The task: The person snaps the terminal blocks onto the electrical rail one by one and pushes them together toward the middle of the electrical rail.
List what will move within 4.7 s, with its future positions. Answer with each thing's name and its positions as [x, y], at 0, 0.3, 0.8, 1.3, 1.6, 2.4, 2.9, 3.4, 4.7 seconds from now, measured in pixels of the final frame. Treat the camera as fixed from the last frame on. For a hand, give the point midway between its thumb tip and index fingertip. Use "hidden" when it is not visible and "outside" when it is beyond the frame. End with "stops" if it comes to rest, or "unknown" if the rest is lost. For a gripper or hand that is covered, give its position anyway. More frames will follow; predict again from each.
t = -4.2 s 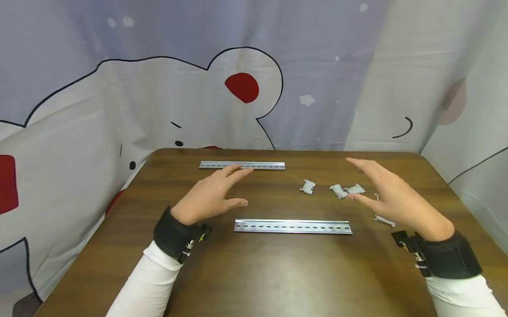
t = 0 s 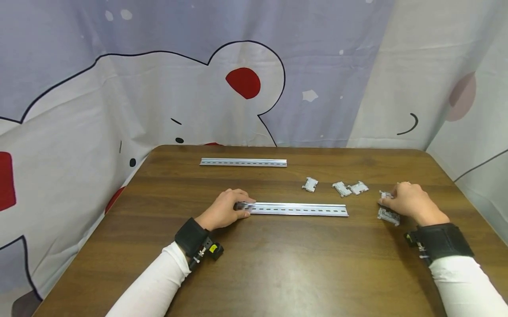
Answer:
gray terminal block: [386, 198] [382, 199] [376, 198] [373, 198] [370, 199] [367, 205] [364, 209] [356, 210] [344, 209]
right hand: [379, 200] [375, 200] [371, 194] [367, 195] [364, 196] [359, 199] [355, 203] [348, 205] [341, 199]

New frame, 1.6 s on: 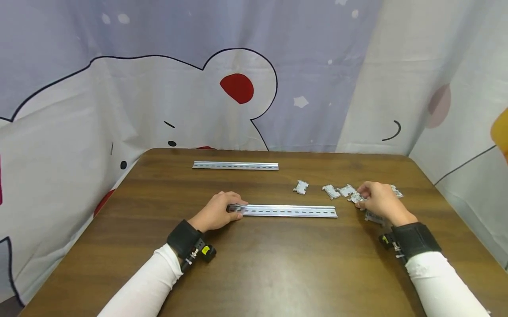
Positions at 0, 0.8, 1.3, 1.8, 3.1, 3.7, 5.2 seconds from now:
gray terminal block: [357, 200] [354, 206] [351, 210] [344, 211] [333, 210] [334, 211] [326, 209]
right hand: [351, 197] [347, 201] [344, 205] [337, 206] [330, 200] [329, 202] [323, 205]

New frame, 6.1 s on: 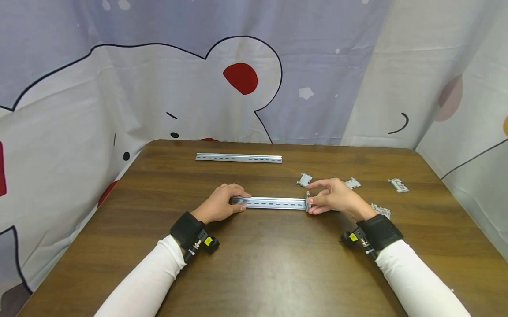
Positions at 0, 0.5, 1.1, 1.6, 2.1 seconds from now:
gray terminal block: [308, 202] [300, 202] [291, 201] [283, 201] [282, 201]
right hand: [303, 194] [296, 195] [287, 194] [280, 194] [279, 194]

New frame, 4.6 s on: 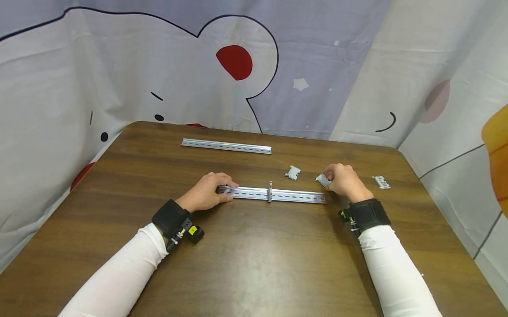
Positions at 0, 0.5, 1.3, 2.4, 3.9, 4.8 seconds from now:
gray terminal block: [324, 180] [326, 182] [330, 193] [327, 196] stops
right hand: [321, 180] [323, 180] [327, 188] [323, 191] [319, 190] [323, 191]

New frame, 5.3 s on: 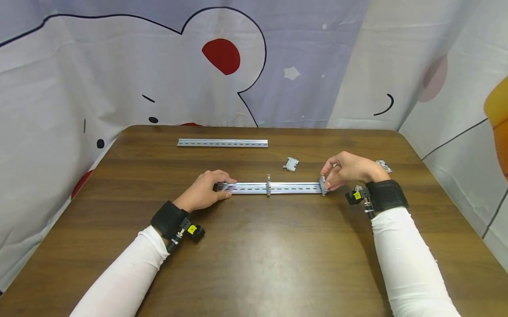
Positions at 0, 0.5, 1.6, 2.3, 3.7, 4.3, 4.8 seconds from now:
gray terminal block: [323, 186] [317, 185] [297, 186] [284, 185] [271, 186] stops
right hand: [321, 181] [315, 181] [294, 181] [282, 181] [268, 181] [268, 180] [281, 175]

